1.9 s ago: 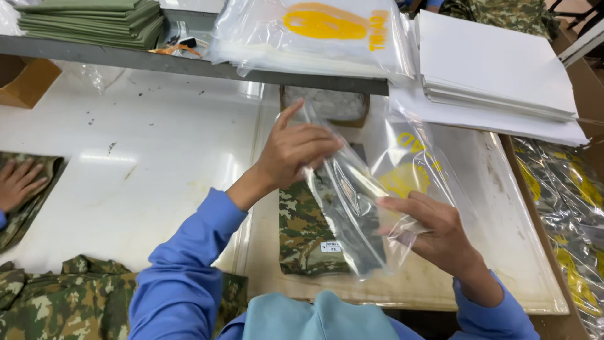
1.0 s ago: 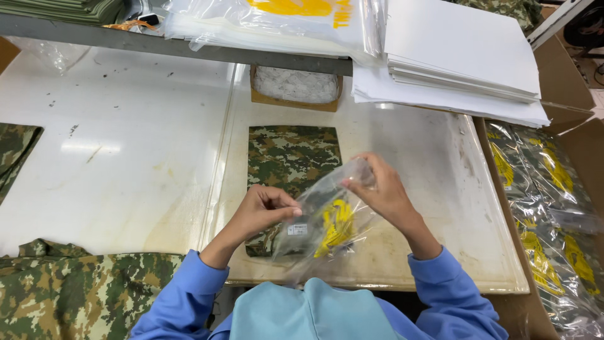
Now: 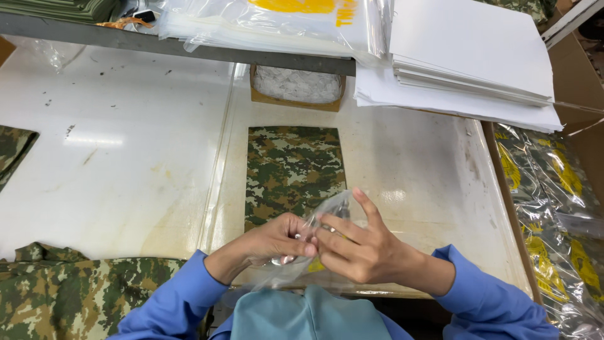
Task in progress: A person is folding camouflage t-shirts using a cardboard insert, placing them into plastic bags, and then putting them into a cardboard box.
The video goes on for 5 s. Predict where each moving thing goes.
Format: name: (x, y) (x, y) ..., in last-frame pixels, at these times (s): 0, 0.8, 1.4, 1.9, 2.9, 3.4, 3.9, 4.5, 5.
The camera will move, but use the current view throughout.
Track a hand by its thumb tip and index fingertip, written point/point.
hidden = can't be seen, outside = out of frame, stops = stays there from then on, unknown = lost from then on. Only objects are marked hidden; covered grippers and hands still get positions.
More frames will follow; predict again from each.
clear plastic bag with yellow emblem: (307, 247) (318, 235) (315, 214) (314, 128) (291, 148) (296, 96) (300, 109) (287, 111) (283, 113)
left hand: (314, 255)/(300, 255) (322, 187)/(323, 189) (298, 152)/(335, 136) (236, 159)/(247, 156) unknown
right hand: (319, 251)/(328, 256) (326, 224)/(325, 227) (384, 152)/(390, 163) (376, 167)/(364, 164) (377, 115)/(387, 126) (336, 148)/(335, 139) (340, 166)/(339, 161) (305, 169)/(302, 158) (241, 145)/(239, 145)

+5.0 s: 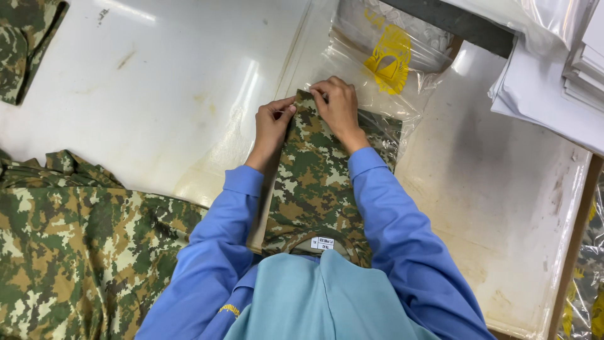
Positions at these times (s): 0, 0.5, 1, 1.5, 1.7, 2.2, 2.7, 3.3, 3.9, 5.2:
clear plastic bag with yellow emblem: (382, 68) (391, 78) (384, 80) (373, 99) (372, 114) (346, 191) (402, 183) (439, 200) (440, 191) (465, 236)
folded camouflage t-shirt: (330, 179) (330, 179) (330, 179) (330, 179) (330, 179) (340, 187) (393, 161) (416, 179) (418, 171) (423, 202)
left hand: (299, 111)/(298, 102) (324, 114)/(315, 113) (304, 132)/(313, 121) (312, 149)/(303, 139) (303, 179)/(300, 165) (274, 277)/(272, 259) (324, 253)/(323, 235) (408, 206)/(415, 182) (401, 203)/(414, 179) (424, 240)/(435, 215)
right hand: (314, 95)/(311, 94) (321, 125)/(320, 126) (401, 170)/(392, 167) (408, 167)/(419, 159) (400, 192)/(402, 183) (379, 282)/(377, 271) (462, 269)/(480, 258) (426, 293)/(425, 293) (477, 335)/(491, 338) (490, 286)/(478, 278)

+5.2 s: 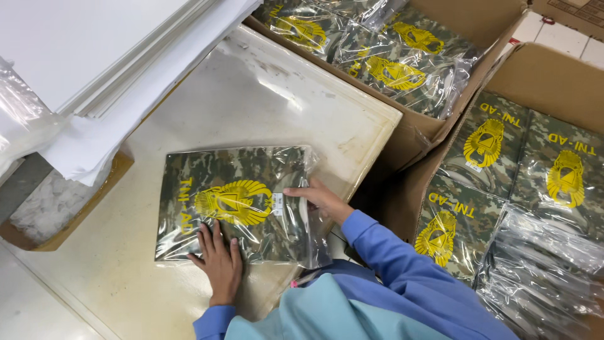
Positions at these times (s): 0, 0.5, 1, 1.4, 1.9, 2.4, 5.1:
camouflage t-shirt: outside outside outside outside outside outside (161, 316)
left hand: (234, 245)/(216, 226) (246, 243)/(228, 226) outside outside outside outside outside

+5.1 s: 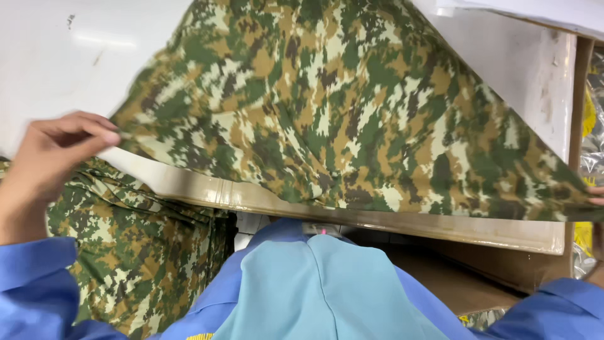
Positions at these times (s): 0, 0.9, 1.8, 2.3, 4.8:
camouflage t-shirt: (326, 118) (346, 119) (356, 124) (351, 126) (357, 130)
left hand: (115, 145)/(115, 141) (252, 260)/(258, 245) (298, 29)/(289, 12) (323, 29)/(323, 13) (246, 64)/(242, 45)
right hand: (569, 206)/(569, 212) (478, 115)/(487, 96) (500, 7)/outside (477, 23)/(486, 19) outside

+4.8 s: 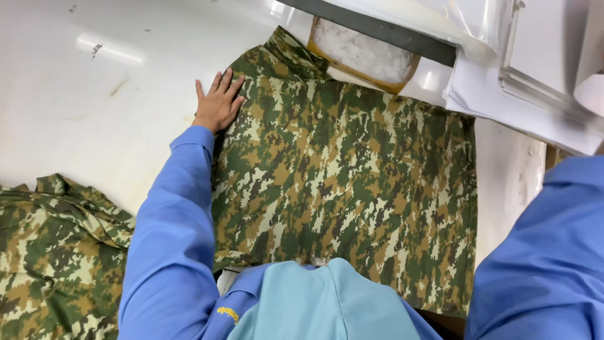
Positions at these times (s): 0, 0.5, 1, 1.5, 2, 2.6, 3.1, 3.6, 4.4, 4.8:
camouflage t-shirt: (340, 179) (340, 179) (340, 179) (340, 179) (340, 179) (340, 179) (347, 151) (356, 182) stops
white cardboard insert: (562, 52) (491, 101) (426, 145) (250, 171) (241, 168) (239, 167) (236, 162) (253, 168) (264, 154) (264, 154)
left hand: (246, 103)/(246, 84) (272, 212)/(277, 187) (274, 252)/(282, 231) (173, 206)/(173, 194) (170, 214)/(155, 207) (169, 208)/(150, 203) (210, 270)/(204, 273) (218, 286)/(207, 291) (191, 216)/(159, 192) (285, 193)/(297, 175)

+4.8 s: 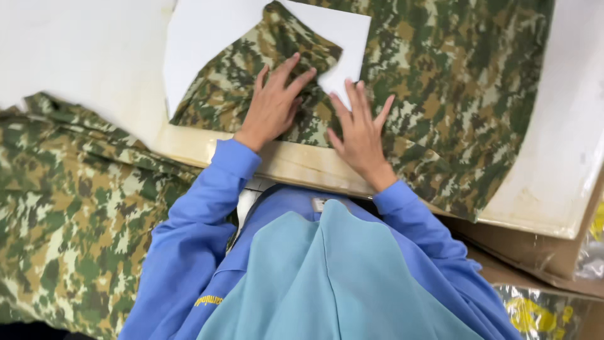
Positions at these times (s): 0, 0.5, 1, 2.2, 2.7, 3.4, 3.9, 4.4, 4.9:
camouflage t-shirt: (377, 80) (397, 74) (412, 60) (377, 41) (383, 72) (397, 97) (386, 107) (338, 99) (333, 107)
white cardboard insert: (264, 52) (264, 52) (264, 52) (264, 52) (264, 52) (264, 52) (264, 52) (264, 52) (205, 83)
left hand: (292, 100)/(304, 73) (313, 94)/(315, 89) (316, 98)/(321, 94) outside (279, 98)/(283, 97) (391, 90)/(403, 67) (332, 148)/(340, 138) (231, 127)/(231, 117) (198, 42)/(193, 7)
right hand: (334, 135)/(335, 99) (516, 169)/(521, 158) (544, 97)/(544, 102) outside (533, 109)/(522, 101) (517, 98)/(528, 74) (467, 117)/(472, 99) (332, 138)/(329, 135) (226, 97)/(231, 96)

